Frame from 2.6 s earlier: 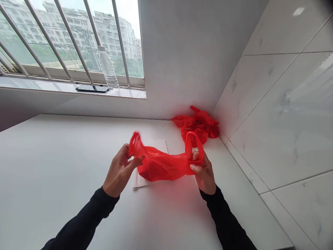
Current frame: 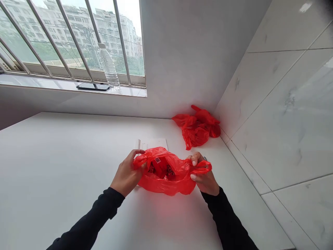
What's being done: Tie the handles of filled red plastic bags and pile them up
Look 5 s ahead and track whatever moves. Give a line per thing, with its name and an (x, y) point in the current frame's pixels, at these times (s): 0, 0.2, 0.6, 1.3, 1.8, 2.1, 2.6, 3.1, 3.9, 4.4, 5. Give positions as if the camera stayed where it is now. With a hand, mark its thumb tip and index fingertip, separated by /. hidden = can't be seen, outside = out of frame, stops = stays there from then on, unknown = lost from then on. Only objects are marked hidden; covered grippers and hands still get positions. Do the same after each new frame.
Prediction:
filled red plastic bag: (166, 174) (169, 172) (171, 176) (171, 178) (164, 166) (159, 158) (159, 171) (155, 193) (160, 192) (162, 192) (156, 192)
left hand: (148, 160)/(146, 155) (153, 164)/(152, 151) (152, 178)/(162, 158) (153, 173)/(158, 179) (136, 154)/(138, 140) (126, 143)/(140, 145) (131, 142)/(145, 146) (137, 148)/(147, 159) (156, 147)/(151, 164) (159, 150)/(148, 175) (160, 161)/(158, 157)
right hand: (193, 177)/(196, 167) (194, 178)/(195, 168) (197, 175)/(197, 168) (203, 169)/(201, 166) (194, 148)/(196, 152) (183, 128)/(183, 129) (181, 137)/(182, 143) (164, 153)/(162, 157) (161, 156)/(169, 164) (168, 141)/(168, 141) (163, 146)/(156, 142)

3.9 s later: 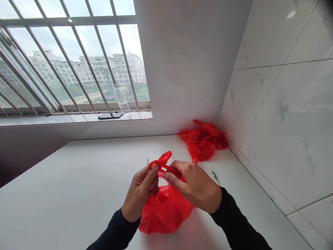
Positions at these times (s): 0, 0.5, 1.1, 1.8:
left hand: (160, 167)/(158, 183) (163, 170)/(156, 194) (165, 180)/(163, 176) (159, 174)/(153, 178)
right hand: (165, 175)/(173, 183) (169, 162)/(170, 161) (167, 166)/(161, 162) (169, 169)/(172, 174)

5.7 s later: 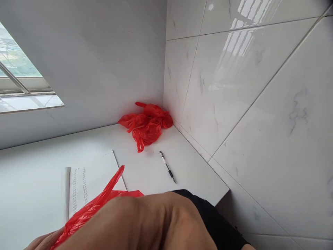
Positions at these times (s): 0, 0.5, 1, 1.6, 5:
filled red plastic bag: hidden hidden (107, 230) outside hidden
filled red plastic bag: (147, 133) (147, 133) (147, 133) (147, 133) (135, 159)

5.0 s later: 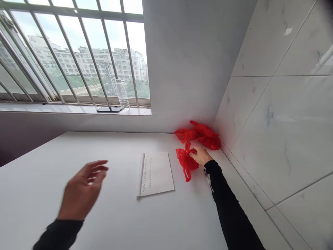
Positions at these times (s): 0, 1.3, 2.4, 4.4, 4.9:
filled red plastic bag: (187, 160) (163, 186) (163, 179) (162, 181) (161, 184)
left hand: (109, 167)/(107, 163) (155, 177)/(154, 180) (147, 166)/(145, 166) (152, 167)/(149, 177) (157, 174)/(156, 185)
right hand: (187, 153)/(190, 153) (171, 169)/(173, 170) (173, 161)/(165, 157) (168, 172)/(171, 171) (173, 179)/(170, 176)

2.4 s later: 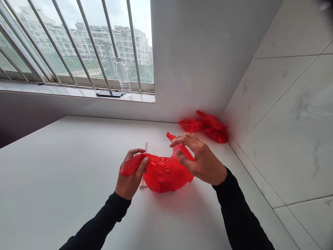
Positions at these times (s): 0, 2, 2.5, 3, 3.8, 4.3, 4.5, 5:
filled red plastic bag: (166, 173) (164, 174) (164, 176) (164, 175) (170, 177) (169, 171) (170, 171) (168, 181)
left hand: (149, 158)/(147, 157) (154, 159)/(151, 170) (160, 167)/(159, 178) (162, 173)/(156, 181) (164, 172)/(161, 181) (145, 155)/(144, 146) (147, 157)/(149, 157) (162, 170)/(164, 171)
right hand: (179, 154)/(170, 150) (170, 164)/(174, 163) (176, 171)/(173, 168) (177, 184)/(169, 187) (186, 168)/(180, 166) (199, 150)/(197, 151) (189, 149)/(187, 141) (168, 159)/(164, 158)

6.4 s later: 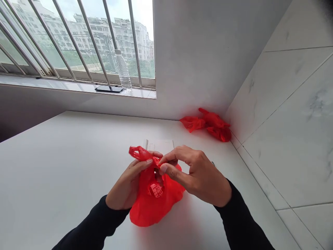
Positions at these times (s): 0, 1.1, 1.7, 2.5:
filled red plastic bag: (156, 197) (160, 196) (160, 181) (163, 174)
left hand: (154, 160)/(161, 160) (155, 167)/(157, 164) (140, 152)/(152, 145) (134, 146)/(135, 156)
right hand: (163, 170)/(159, 170) (165, 167)/(160, 170) (176, 147)/(176, 147) (187, 139)/(188, 137)

